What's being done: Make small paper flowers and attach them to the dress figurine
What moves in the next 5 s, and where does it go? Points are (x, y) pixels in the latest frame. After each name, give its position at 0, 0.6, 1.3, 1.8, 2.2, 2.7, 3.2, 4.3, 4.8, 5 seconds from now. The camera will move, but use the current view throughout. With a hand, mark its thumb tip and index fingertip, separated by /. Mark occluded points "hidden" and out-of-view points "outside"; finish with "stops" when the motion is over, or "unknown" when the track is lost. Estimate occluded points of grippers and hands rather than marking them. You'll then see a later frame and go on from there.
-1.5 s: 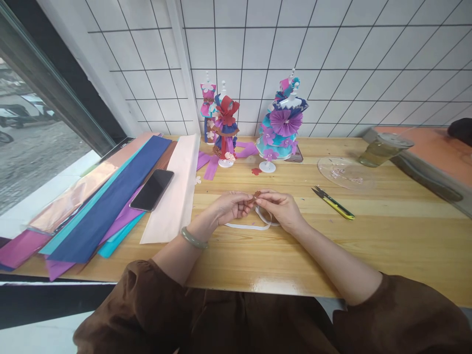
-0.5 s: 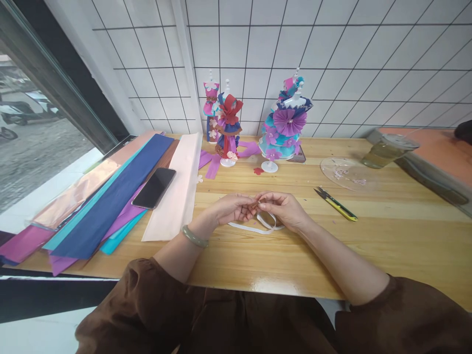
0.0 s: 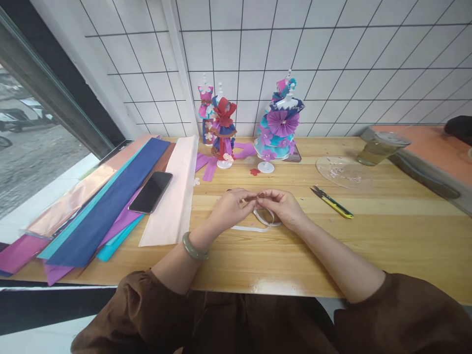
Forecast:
left hand: (256, 203)/(262, 199) (256, 202)/(261, 200) (253, 200)/(255, 204) (256, 200)/(256, 206) (254, 201)/(254, 207) (253, 203)/(252, 209) (253, 204)/(251, 210) (253, 196)/(251, 210) (253, 205)/(260, 199) (248, 205)/(259, 196)

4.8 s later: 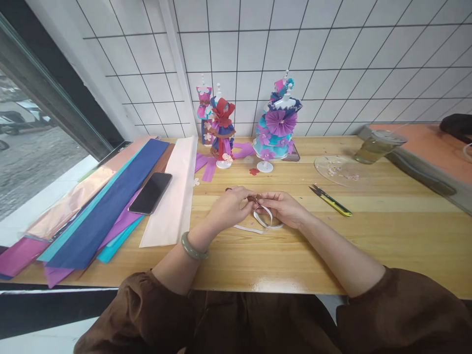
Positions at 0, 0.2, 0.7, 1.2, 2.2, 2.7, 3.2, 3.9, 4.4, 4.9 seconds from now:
small brown paper flower: (252, 199) (253, 197) (256, 198) (254, 197) (255, 198) (255, 196) (255, 196) (255, 193) (254, 189) (253, 189)
white tape strip: (255, 231) (255, 229) (256, 230) (258, 232) (262, 234) (261, 233) (263, 233) (253, 230) (247, 217) (248, 215)
left hand: (253, 204)/(259, 199) (248, 204)/(258, 196) (255, 203)/(256, 202) (253, 201)/(255, 202) (255, 201)/(256, 201) (256, 199)/(256, 199) (254, 200)/(256, 202) (252, 196)/(255, 199) (251, 193)/(254, 195) (251, 192)/(252, 195)
right hand: (260, 202)/(255, 199) (261, 201)/(255, 199) (261, 201)/(257, 201) (260, 202)/(254, 193) (258, 203)/(256, 188) (258, 201)/(258, 187) (257, 201)/(257, 185) (258, 202)/(258, 186) (260, 198)/(259, 187) (262, 196)/(261, 188)

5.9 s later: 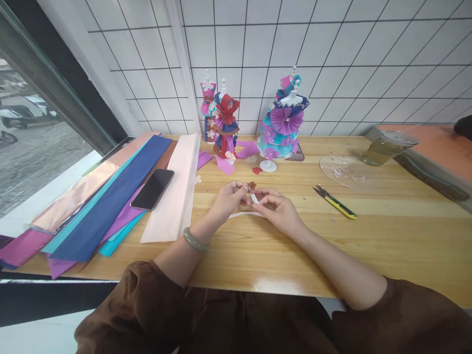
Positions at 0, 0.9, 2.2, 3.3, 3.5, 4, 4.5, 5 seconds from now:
small brown paper flower: (251, 185) (258, 193) (257, 193) (257, 192) (258, 192) (261, 195) (261, 195) (255, 189)
white tape strip: (251, 212) (264, 218) (272, 221) (273, 222) (275, 223) (273, 235) stops
yellow and black snips: (336, 203) (336, 203) (336, 203) (285, 206) (281, 203) stops
left hand: (250, 187)/(248, 191) (258, 195)/(255, 197) (257, 196)/(254, 196) (255, 194)/(254, 194) (256, 194)/(255, 194) (258, 196)/(258, 196) (257, 196)/(258, 197) (253, 193)/(253, 193)
right hand: (254, 207)/(258, 211) (261, 199)/(259, 201) (276, 188)/(271, 190) (284, 211)/(279, 217) (277, 205)/(275, 213) (273, 204)/(274, 213) (272, 204)/(277, 214) (277, 204)/(276, 209)

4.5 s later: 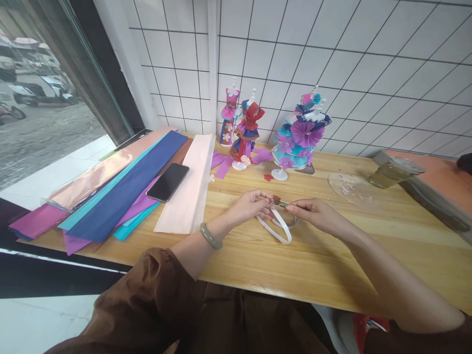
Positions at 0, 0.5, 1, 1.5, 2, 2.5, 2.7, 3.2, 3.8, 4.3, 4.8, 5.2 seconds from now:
small brown paper flower: (276, 200) (271, 194) (272, 194) (268, 195) (269, 198) (272, 198) (280, 186) (274, 190) (274, 188) (265, 192) stops
white tape strip: (286, 240) (283, 241) (285, 238) (283, 240) (281, 243) (281, 244) (276, 240) (272, 223) (251, 213) (249, 225) (250, 227) (253, 231)
yellow and black snips: (294, 206) (295, 208) (311, 203) (323, 209) stops
left hand: (272, 200)/(272, 201) (268, 198)/(268, 197) (270, 195)/(268, 197) (270, 195)/(271, 199) (271, 197)/(271, 202) (271, 194)/(273, 200) (268, 192)/(270, 193) (262, 193)/(257, 183) (254, 181)/(250, 176) (268, 198)/(268, 191) (266, 199)/(265, 187) (265, 197)/(263, 185)
right hand: (288, 210)/(289, 220) (293, 210)/(289, 215) (309, 206)/(308, 201) (274, 200)/(269, 195) (275, 204)/(269, 198) (280, 199)/(275, 195) (283, 193)/(279, 192) (279, 195)/(275, 196) (276, 197)/(275, 192) (273, 202)/(267, 198) (274, 199)/(266, 196) (274, 199)/(269, 193)

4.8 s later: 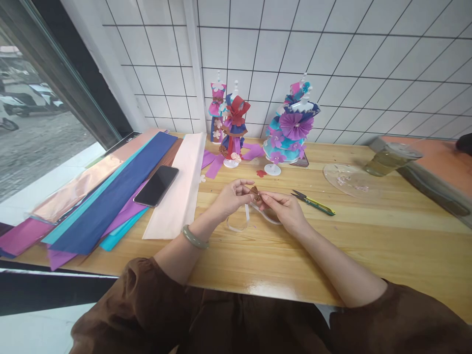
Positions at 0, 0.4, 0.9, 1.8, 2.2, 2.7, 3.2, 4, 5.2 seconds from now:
small brown paper flower: (254, 191) (254, 192) (253, 192) (258, 201) (259, 195) stops
white tape strip: (242, 227) (245, 231) (245, 236) (250, 235) (246, 232) (247, 232) (247, 230) (246, 233) (260, 237)
left hand: (257, 197)/(255, 185) (255, 195)/(253, 183) (259, 198)/(255, 183) (262, 208)/(263, 189) (260, 201)/(260, 191) (261, 203)/(259, 185) (262, 205)/(261, 196) (259, 199)/(261, 190) (259, 205)/(258, 187)
right hand: (264, 197)/(257, 194) (265, 197)/(260, 190) (264, 200)/(257, 198) (264, 198)/(259, 202) (266, 197)/(265, 202) (265, 197)/(264, 201) (265, 197)/(263, 198) (263, 199)/(262, 201) (268, 196)/(265, 199)

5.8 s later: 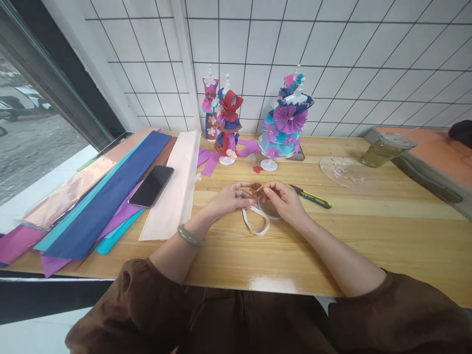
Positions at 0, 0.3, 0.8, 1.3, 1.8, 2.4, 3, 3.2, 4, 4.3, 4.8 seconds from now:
white tape strip: (260, 232) (259, 232) (257, 233) (252, 231) (250, 232) (259, 232) (256, 232) (256, 232) (255, 233) (251, 231) (256, 232)
left hand: (256, 203)/(255, 186) (256, 200)/(254, 185) (254, 198)/(253, 182) (255, 198)/(255, 184) (253, 194)/(250, 180) (255, 197)/(254, 182) (256, 197)/(255, 182) (255, 196)/(254, 181) (254, 194)/(251, 181) stops
right hand: (266, 190)/(263, 192) (263, 193)/(260, 195) (264, 191)/(258, 192) (260, 196)/(258, 197) (261, 193)/(257, 189) (262, 194)/(260, 185) (263, 191)/(260, 185) (260, 197)/(258, 186) (261, 195)/(260, 184) (257, 201)/(257, 199) (257, 199)/(255, 198)

